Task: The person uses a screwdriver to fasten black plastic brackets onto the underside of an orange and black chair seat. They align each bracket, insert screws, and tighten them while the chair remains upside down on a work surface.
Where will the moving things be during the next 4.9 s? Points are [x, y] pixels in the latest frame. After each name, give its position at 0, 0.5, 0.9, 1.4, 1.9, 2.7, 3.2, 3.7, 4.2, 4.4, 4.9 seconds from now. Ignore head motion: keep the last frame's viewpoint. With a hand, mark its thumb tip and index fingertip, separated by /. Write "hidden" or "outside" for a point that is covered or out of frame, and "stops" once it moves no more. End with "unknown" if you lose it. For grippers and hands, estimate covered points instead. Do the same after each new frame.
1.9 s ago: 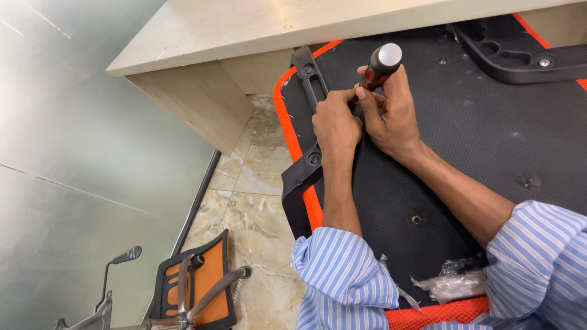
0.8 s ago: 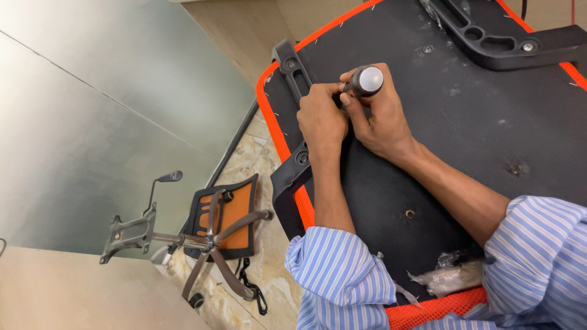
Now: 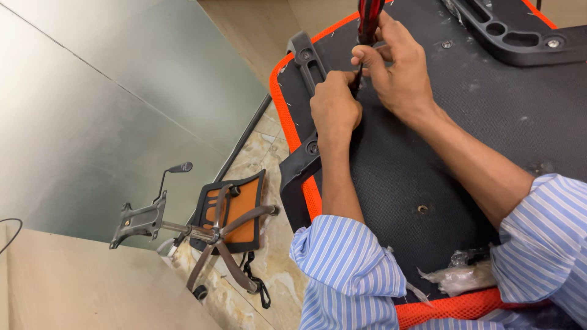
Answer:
red and black screwdriver: [367, 33] [370, 41] [354, 52] [349, 90] [354, 92] [376, 101] [454, 84] [475, 68] [462, 71] [460, 81] [465, 88]
orange and black chair seat with armrest brackets: [449, 139] [443, 137] [437, 136] [422, 124] [399, 145] [405, 148] [410, 146] [407, 140] [396, 157] [392, 166] [396, 173]
left hand: [347, 98]/[353, 79] [344, 97]/[350, 76] [352, 89]/[350, 90] [332, 99]/[335, 98] [327, 113]/[325, 117] [324, 128]/[292, 132] [329, 132]/[314, 142] [333, 135]/[310, 146] [316, 155]/[302, 163] [311, 161]/[300, 171] [311, 171]/[301, 179]
right hand: [358, 48]/[369, 5] [356, 55]/[368, 26] [346, 62]/[354, 39] [337, 101]/[338, 84] [341, 108]/[343, 93] [360, 108]/[369, 93] [436, 93]/[438, 71] [453, 80]/[453, 60] [439, 85]/[448, 78] [437, 94]/[451, 86] [442, 102]/[455, 79]

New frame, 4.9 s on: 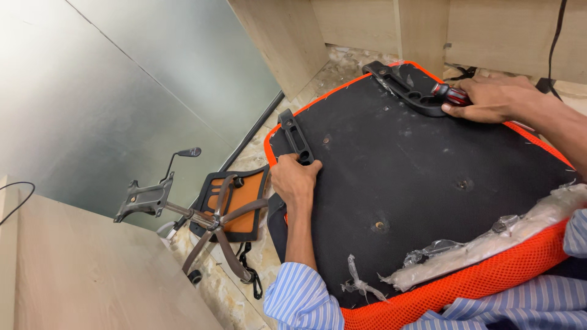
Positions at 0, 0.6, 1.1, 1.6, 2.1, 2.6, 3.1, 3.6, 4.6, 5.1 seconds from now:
red and black screwdriver: [468, 99] [466, 101] [458, 120] [459, 137] [454, 148] [447, 134] [411, 148] [323, 154] [296, 157] [291, 164]
orange and black chair seat with armrest brackets: [396, 174] [392, 177] [384, 192] [382, 206] [377, 212] [379, 202] [365, 202] [347, 209] [353, 212] [358, 205]
left hand: [317, 166]/[307, 173] [315, 164]/[295, 159] [313, 179]/[291, 179] [310, 191]/[291, 187] [306, 199]/[286, 193] [308, 198]/[289, 196] [305, 196]/[288, 191] [286, 186]/[284, 180] [302, 186]/[304, 184] [304, 185]/[305, 188]
right hand: [444, 111]/[459, 90] [447, 112]/[472, 100] [440, 128]/[464, 120] [438, 145]/[457, 135] [440, 156]/[461, 150] [428, 142]/[439, 129] [399, 153]/[415, 141] [318, 165]/[333, 148] [294, 164]/[300, 154] [289, 175]/[294, 162]

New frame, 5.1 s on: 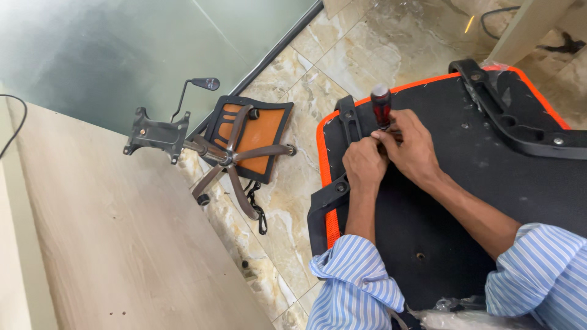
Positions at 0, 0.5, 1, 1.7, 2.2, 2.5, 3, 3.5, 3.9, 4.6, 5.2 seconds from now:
red and black screwdriver: [382, 117] [380, 115] [380, 112] [379, 115] [376, 112] [381, 118] [360, 126] [374, 118] [371, 117] [379, 116] [371, 119]
orange and black chair seat with armrest brackets: [456, 192] [450, 192] [447, 190] [445, 194] [444, 192] [443, 191] [444, 189] [442, 188] [442, 189] [439, 194] [441, 194]
right hand: [375, 132]/[387, 114] [377, 133]/[380, 119] [367, 122]/[381, 109] [365, 127]/[385, 108] [370, 123]/[378, 95] [360, 124]/[380, 112] [349, 138]/[357, 111] [356, 126]/[374, 114] [363, 126]/[372, 106] [386, 116]/[372, 113] [357, 133]/[376, 109]

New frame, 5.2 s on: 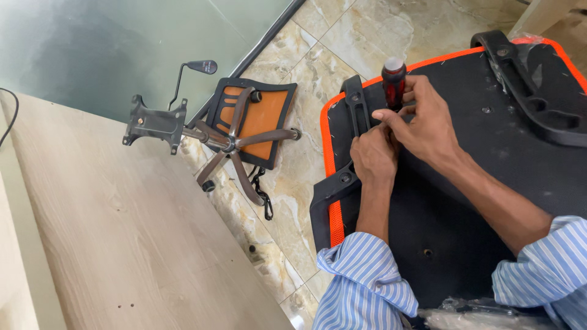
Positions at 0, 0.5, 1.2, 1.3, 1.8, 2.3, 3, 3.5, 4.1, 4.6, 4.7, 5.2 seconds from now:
red and black screwdriver: [393, 98] [389, 104] [397, 95] [402, 92] [400, 93] [397, 102] [391, 106] [404, 104] [404, 97] [398, 93] [402, 94] [410, 87]
right hand: [376, 113]/[400, 87] [372, 115]/[393, 98] [382, 108]/[398, 84] [386, 106]/[401, 82] [386, 109]/[397, 78] [376, 117]/[403, 95] [371, 119]/[395, 96] [388, 113]/[403, 92] [392, 111]/[400, 92] [397, 112]/[405, 76] [394, 109]/[399, 80] [394, 104]/[410, 75]

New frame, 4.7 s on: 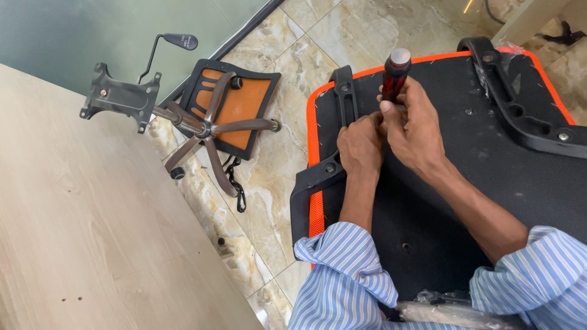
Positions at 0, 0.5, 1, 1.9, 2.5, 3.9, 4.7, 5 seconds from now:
red and black screwdriver: [391, 89] [399, 83] [397, 86] [397, 94] [399, 85] [412, 87] [407, 77] [401, 85]
left hand: [383, 120]/[382, 121] [387, 120]/[382, 120] [386, 119]/[379, 123] [384, 122]/[382, 121] [386, 118]/[380, 121] [393, 117]/[386, 116] [407, 105]/[388, 100] [404, 103]/[387, 99]
right hand: [383, 104]/[389, 75] [383, 99]/[400, 71] [378, 101]/[399, 80] [385, 107]/[402, 65] [377, 101]/[398, 76] [392, 97]/[409, 66] [384, 95]/[403, 70] [388, 98]/[392, 73]

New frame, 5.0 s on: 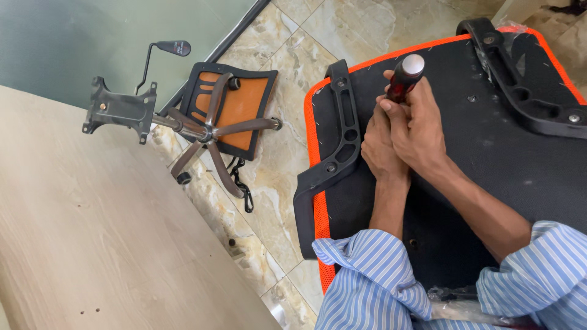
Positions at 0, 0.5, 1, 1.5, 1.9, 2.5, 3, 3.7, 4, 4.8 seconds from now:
red and black screwdriver: [399, 89] [409, 96] [418, 85] [421, 82] [452, 73] [570, 47] outside outside outside outside
orange and black chair seat with armrest brackets: [451, 171] [451, 170] [452, 167] [452, 160] [462, 154] [543, 149] outside outside outside [542, 137]
left hand: [403, 106]/[387, 103] [404, 112]/[391, 112] [395, 122]/[384, 106] [393, 116]/[382, 98] [397, 98]/[393, 90] [467, 79]/[466, 58] [551, 49]/[545, 40] [537, 21]/[512, 29] [508, 30]/[432, 64] [432, 83]/[388, 99]
right hand: [386, 102]/[389, 77] [386, 107]/[401, 89] [393, 92]/[407, 77] [393, 91]/[412, 74] [419, 85]/[440, 65] [529, 64]/[543, 43] outside outside outside outside

